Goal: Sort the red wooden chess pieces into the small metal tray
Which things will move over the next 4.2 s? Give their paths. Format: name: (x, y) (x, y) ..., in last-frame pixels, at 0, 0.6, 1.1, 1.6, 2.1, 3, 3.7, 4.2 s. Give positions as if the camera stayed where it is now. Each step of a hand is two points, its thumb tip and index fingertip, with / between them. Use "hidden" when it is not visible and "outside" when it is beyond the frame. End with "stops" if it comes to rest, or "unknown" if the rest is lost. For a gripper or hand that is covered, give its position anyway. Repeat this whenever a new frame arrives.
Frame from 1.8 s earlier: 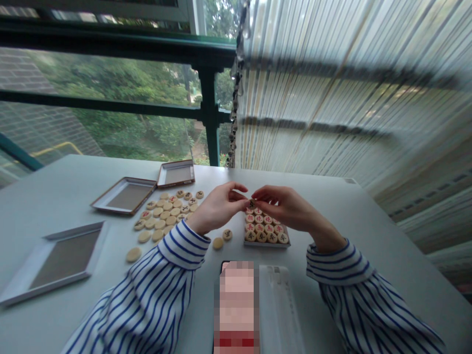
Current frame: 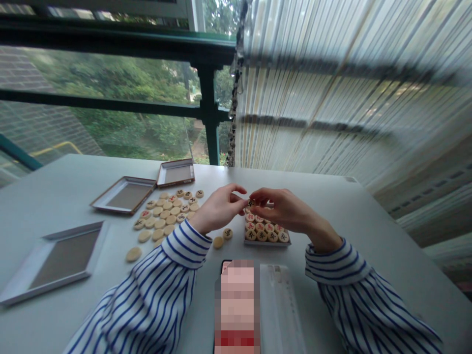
round wooden chess piece: (251, 203) (250, 205) (254, 211) (254, 215) (252, 220) stops
left hand: (250, 201)/(249, 195) (246, 203)/(247, 199) (244, 211)/(245, 210) (245, 217)/(247, 219) stops
right hand: (254, 209)/(249, 204) (254, 212)/(251, 208) (257, 216)/(254, 214) (258, 219)/(259, 221) (256, 223)/(258, 223) (257, 224)/(257, 224) stops

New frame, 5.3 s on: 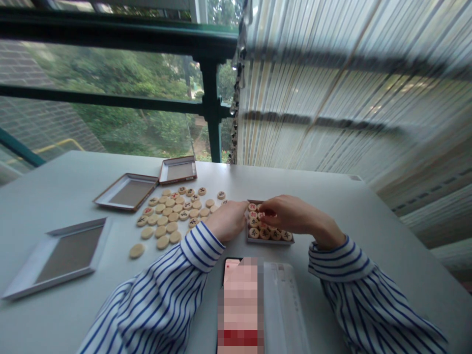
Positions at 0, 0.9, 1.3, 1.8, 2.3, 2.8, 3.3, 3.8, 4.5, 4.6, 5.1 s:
round wooden chess piece: hidden (229, 231) (229, 231) (229, 231) (230, 230) (230, 227) (235, 223) (251, 206) (261, 203) stops
left hand: (245, 216)/(251, 210) (229, 195)/(231, 186) (230, 222)/(229, 211) (234, 232)/(233, 221) (233, 233)/(234, 224) (234, 230)/(235, 220) (239, 226)/(238, 218) (258, 211)/(255, 199) (269, 208)/(263, 195) (270, 209)/(263, 196) (276, 211)/(268, 198)
right hand: (264, 217)/(263, 218) (263, 199)/(261, 199) (260, 202)/(257, 202) (248, 218)/(247, 217) (249, 216)/(247, 215) (250, 212)/(249, 212) (263, 201)/(258, 198) (274, 193)/(268, 189) (274, 198)/(270, 200) (273, 200)/(269, 204) (272, 203)/(267, 206)

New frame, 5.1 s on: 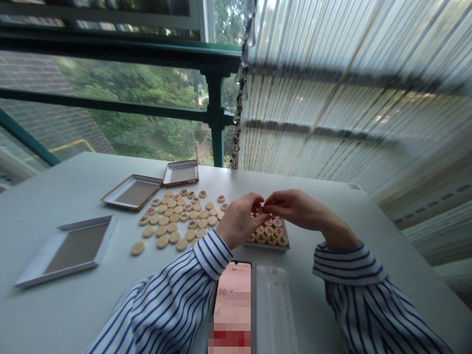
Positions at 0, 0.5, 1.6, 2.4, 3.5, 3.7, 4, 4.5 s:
round wooden chess piece: (260, 209) (263, 211) (265, 210) (265, 211) (262, 222) stops
left hand: (271, 215)/(265, 203) (272, 217)/(265, 203) (264, 208)/(267, 210) (262, 209)/(263, 211) (251, 221)/(250, 213) stops
right hand: (268, 208)/(264, 210) (269, 209)/(265, 211) (271, 213)/(265, 211) (268, 216)/(263, 213) (265, 228)/(266, 228) stops

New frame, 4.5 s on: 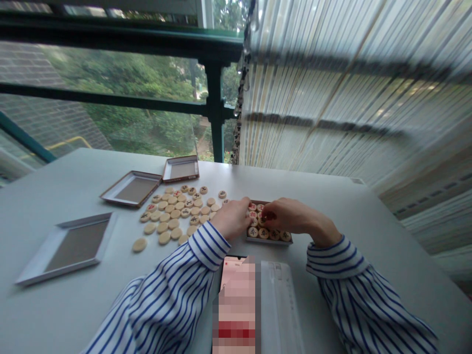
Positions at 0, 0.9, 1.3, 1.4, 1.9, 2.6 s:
left hand: (250, 218)/(252, 209) (250, 218)/(252, 208) (251, 218)/(251, 208) (251, 219)/(251, 209) (247, 209)/(247, 201) (245, 207)/(244, 199)
right hand: (268, 224)/(267, 224) (267, 224)/(267, 226) (267, 224)/(269, 227) (267, 224)/(270, 227) (269, 213)/(269, 217) (258, 222)/(254, 224)

